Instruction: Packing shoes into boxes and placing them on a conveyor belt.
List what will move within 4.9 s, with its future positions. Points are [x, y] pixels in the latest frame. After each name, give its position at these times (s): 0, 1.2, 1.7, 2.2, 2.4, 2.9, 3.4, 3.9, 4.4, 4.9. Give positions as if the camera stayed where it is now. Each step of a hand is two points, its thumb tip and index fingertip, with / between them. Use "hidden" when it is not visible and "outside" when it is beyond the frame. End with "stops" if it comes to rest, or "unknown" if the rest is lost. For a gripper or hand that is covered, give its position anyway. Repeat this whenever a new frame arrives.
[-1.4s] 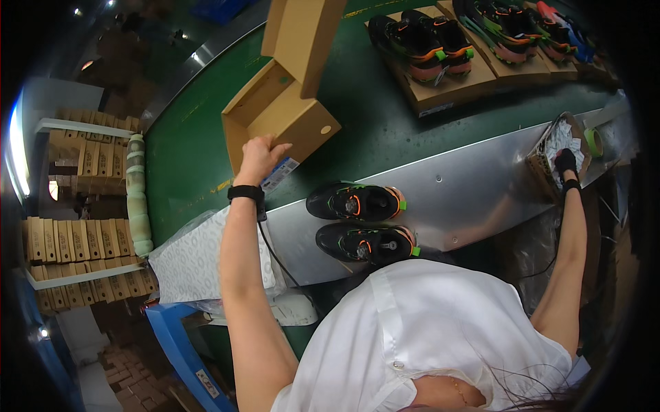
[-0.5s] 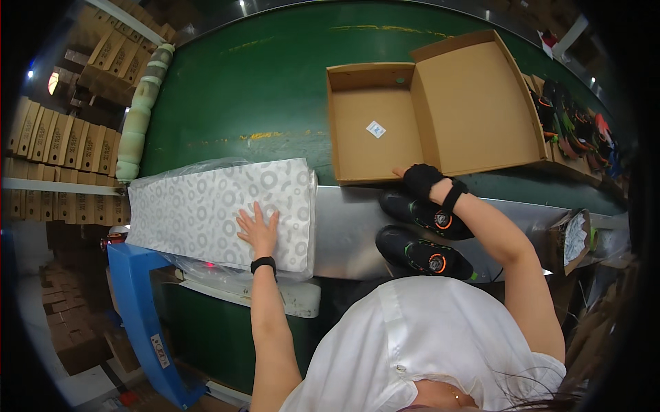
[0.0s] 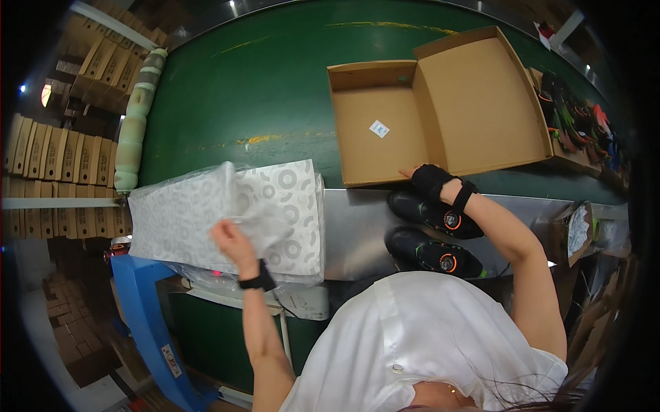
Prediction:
brown cardboard shoebox: [423, 118] [434, 106] [434, 106] [434, 106] [434, 106] [434, 106] [422, 97] [382, 120] [310, 124] [198, 283]
black sneaker with orange and green trim: [433, 254] [433, 254] [362, 167] [365, 158] [370, 165] [370, 165] hidden hidden hidden hidden
black sneaker with orange and green trim: [433, 213] [433, 213] [433, 213] [433, 213] [433, 213] [418, 222] [372, 104] hidden hidden hidden
black sneaker with orange and green trim: [504, 94] [504, 94] [504, 94] [504, 94] [504, 94] [504, 94] [504, 94] [504, 94] [504, 94] [472, 91]
black sneaker with orange and green trim: [524, 107] [524, 107] [524, 107] [524, 107] [524, 107] [524, 107] [524, 107] [524, 107] [524, 107] [499, 95]
patterned white tissue sheet: [222, 211] [450, 95] [441, 96] [414, 86] [428, 96] [445, 86] [445, 86] hidden hidden hidden
left hand: [228, 223]/[227, 223] [307, 115]/[309, 118] [298, 147]/[296, 138] [366, 125]/[366, 117] [380, 151]/[380, 130] [403, 230]/[418, 192] [372, 108]/[376, 125] [326, 133]/[326, 134] [250, 171]/[265, 155] [235, 308]/[206, 314]
right hand: [413, 181]/[407, 174] [537, 197]/[560, 190] [420, 183]/[407, 171] [360, 132]/[370, 126] [464, 129]/[485, 127] [453, 230]/[446, 215] [423, 156]/[434, 141] [409, 174]/[397, 157] [452, 145]/[459, 124] [494, 109]/[501, 103]

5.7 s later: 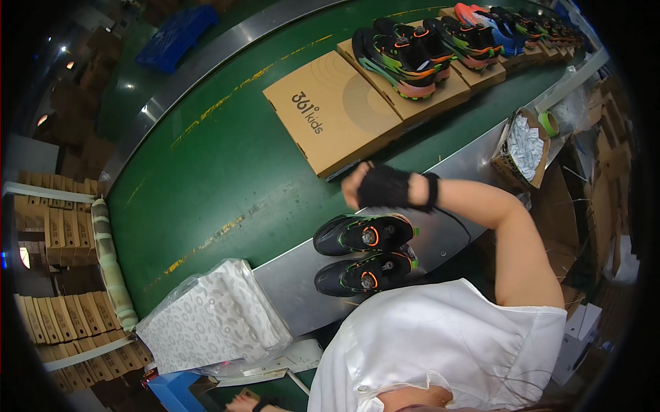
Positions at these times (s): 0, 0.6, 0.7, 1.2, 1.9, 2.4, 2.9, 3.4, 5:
brown cardboard shoebox: [247, 396] [231, 400] [228, 401] [214, 404] stops
brown cardboard shoebox: [330, 111] [320, 141] [329, 147] [311, 164] stops
black sneaker with orange and green trim: [364, 275] [364, 275] [364, 275] [364, 275] [364, 275] [364, 275] [364, 275] [364, 275] [352, 283]
patterned white tissue sheet: hidden hidden hidden [198, 322] [203, 324] [180, 319] [205, 310] [260, 199] [304, 141]
patterned white tissue sheet: hidden hidden hidden hidden hidden hidden hidden [191, 312] [128, 241]
left hand: [224, 393]/[226, 393] [326, 225]/[315, 218] [317, 234]/[303, 234] [226, 284]/[229, 278] [232, 312]/[233, 312] [219, 309]/[220, 309] [221, 315]/[228, 319] [234, 320]/[231, 321] [224, 217]/[232, 217]
right hand: [360, 206]/[358, 204] [415, 141]/[425, 115] [472, 127]/[480, 122] [521, 156]/[526, 155] [292, 213]/[278, 189] [226, 309]/[246, 301] [237, 299]/[255, 294] [331, 102]/[333, 94] [381, 282]/[391, 281]

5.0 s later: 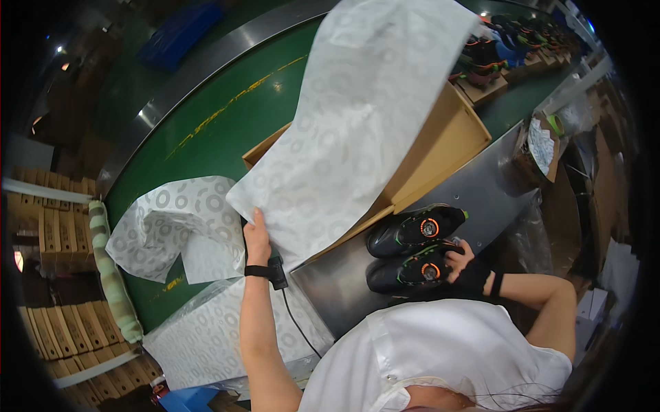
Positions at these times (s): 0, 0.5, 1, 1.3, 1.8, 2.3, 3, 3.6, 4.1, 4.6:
brown cardboard shoebox: [397, 175] [397, 175] [397, 175] [397, 175] [397, 175] [325, 151] [301, 176] [241, 363] outside outside
black sneaker with orange and green trim: [412, 272] [313, 177] [309, 225] [308, 233] [306, 246] hidden hidden hidden hidden hidden
black sneaker with orange and green trim: [415, 231] [415, 231] [415, 231] [415, 231] [390, 275] [297, 169] hidden hidden hidden hidden
black sneaker with orange and green trim: [416, 65] [416, 65] [416, 65] [416, 65] [416, 65] [416, 65] [416, 65] [359, 94] [358, 114] [412, 262]
black sneaker with orange and green trim: [435, 57] [435, 57] [435, 57] [435, 57] [435, 57] [435, 57] [435, 57] [384, 68] [386, 84] [380, 227]
patterned white tissue sheet: [351, 129] [305, 150] [321, 135] [341, 136] [333, 151] [333, 151] hidden hidden hidden hidden
patterned white tissue sheet: [175, 227] [175, 227] [175, 227] [175, 227] [175, 227] [175, 227] [175, 227] [175, 227] [175, 227] [195, 248]
left hand: [257, 210]/[263, 210] [218, 230]/[223, 240] [271, 192]/[284, 186] [333, 228]/[328, 214] [381, 287]/[371, 256] [295, 178]/[309, 184] [280, 217]/[281, 215] [260, 397]/[257, 374] outside/[314, 402] [207, 280]/[212, 278]
right hand: [441, 268]/[449, 267] [328, 190]/[331, 183] [319, 231]/[317, 221] [374, 207]/[375, 189] [402, 276]/[388, 255] [375, 225]/[374, 211] [363, 204]/[344, 198] [400, 88]/[408, 80] [411, 99]/[410, 89] [432, 228]/[431, 225]

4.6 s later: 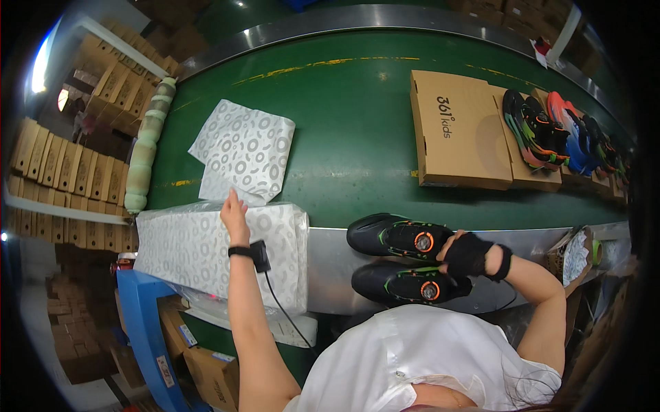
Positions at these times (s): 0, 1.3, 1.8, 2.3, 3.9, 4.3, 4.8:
brown cardboard shoebox: [459, 129] [459, 129] [459, 129] [459, 129] [459, 129] [459, 129] [406, 154]
black sneaker with orange and green trim: [402, 238] [406, 243] [406, 243] [406, 243] [414, 218] [376, 202] [319, 158]
patterned white tissue sheet: [242, 152] [342, 111] [413, 100] [426, 125] [382, 106] stops
left hand: [230, 197]/[234, 198] [393, 195]/[392, 191] [336, 163]/[319, 170] [267, 153]/[257, 169] [398, 247]/[397, 205] [364, 224]/[345, 197] [315, 175]/[314, 163]
right hand: [445, 262]/[446, 259] [398, 133]/[436, 82] [525, 85]/[537, 92] [483, 255]/[483, 251] [455, 203]/[446, 212] [445, 153]/[439, 157] [428, 175]/[427, 168]

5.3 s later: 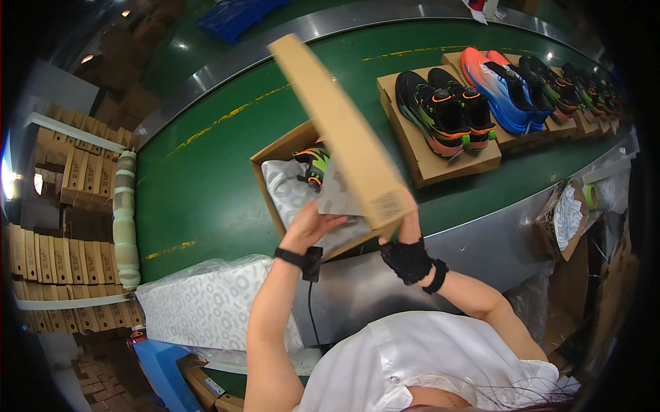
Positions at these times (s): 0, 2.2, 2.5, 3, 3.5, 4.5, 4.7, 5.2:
brown cardboard shoebox: [325, 185] [251, 400] [250, 397] hidden hidden [255, 396] stops
brown cardboard shoebox: [441, 144] [441, 144] [441, 144] [418, 167] [398, 173] [365, 183] stops
black sneaker with orange and green trim: [428, 113] [382, 256] [383, 317] [386, 311] stops
black sneaker with orange and green trim: [464, 106] [402, 216] [372, 282] [383, 275] stops
patterned white tissue sheet: hidden hidden hidden [222, 329] [222, 329] [212, 319] [213, 319] [206, 320]
small white desiccant packet: hidden hidden hidden hidden hidden [390, 171] [344, 192] [338, 213]
left hand: [317, 196]/[328, 195] [266, 392]/[258, 396] [250, 404]/[257, 400] [299, 284]/[272, 269] [349, 252]/[343, 245] [245, 313]/[231, 312] [232, 318]/[219, 316] [223, 330]/[216, 330]
right hand: [387, 232]/[392, 199] [436, 269]/[445, 240] [412, 301]/[411, 289] [385, 218]/[375, 179] [552, 206]/[555, 199] [399, 167]/[403, 167] [347, 189]/[354, 189] [342, 212]/[343, 205]

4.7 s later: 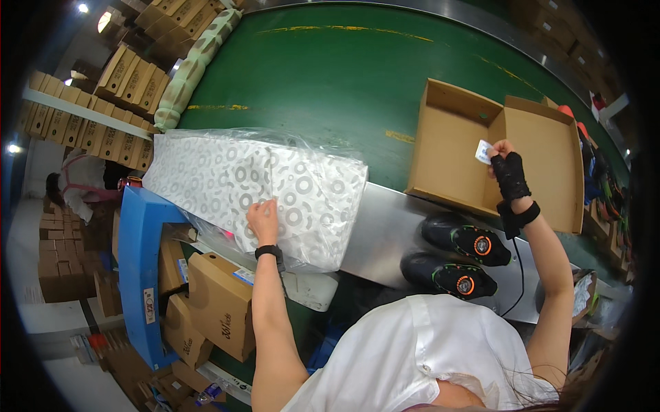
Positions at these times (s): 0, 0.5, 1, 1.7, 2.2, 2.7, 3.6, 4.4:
black sneaker with orange and green trim: [449, 276] [449, 276] [449, 276] [449, 276] [449, 276] [449, 276] [385, 171] hidden
black sneaker with orange and green trim: [464, 239] [464, 239] [464, 239] [464, 239] [464, 239] [464, 239] [464, 239] [425, 227]
patterned white tissue sheet: [256, 196] [253, 191] [307, 172] [461, 114] [495, 142] [520, 159] [456, 101] [458, 119]
patterned white tissue sheet: hidden hidden hidden [271, 159] [267, 136] stops
small white desiccant packet: [484, 151] [453, 168] [432, 169] [432, 169] [432, 169] hidden hidden hidden
left hand: [270, 208]/[255, 199] [257, 214]/[248, 211] [368, 204]/[365, 202] [273, 209]/[275, 199] [371, 217]/[367, 205] [388, 128]/[381, 137] [425, 112]/[430, 108] [422, 236]/[439, 211]
right hand: [490, 151]/[493, 154] [459, 169]/[462, 163] [403, 197]/[403, 176] [605, 156]/[606, 154] [621, 220]/[624, 219] [511, 284]/[511, 281] [391, 167]/[398, 161] [441, 241]/[446, 210]

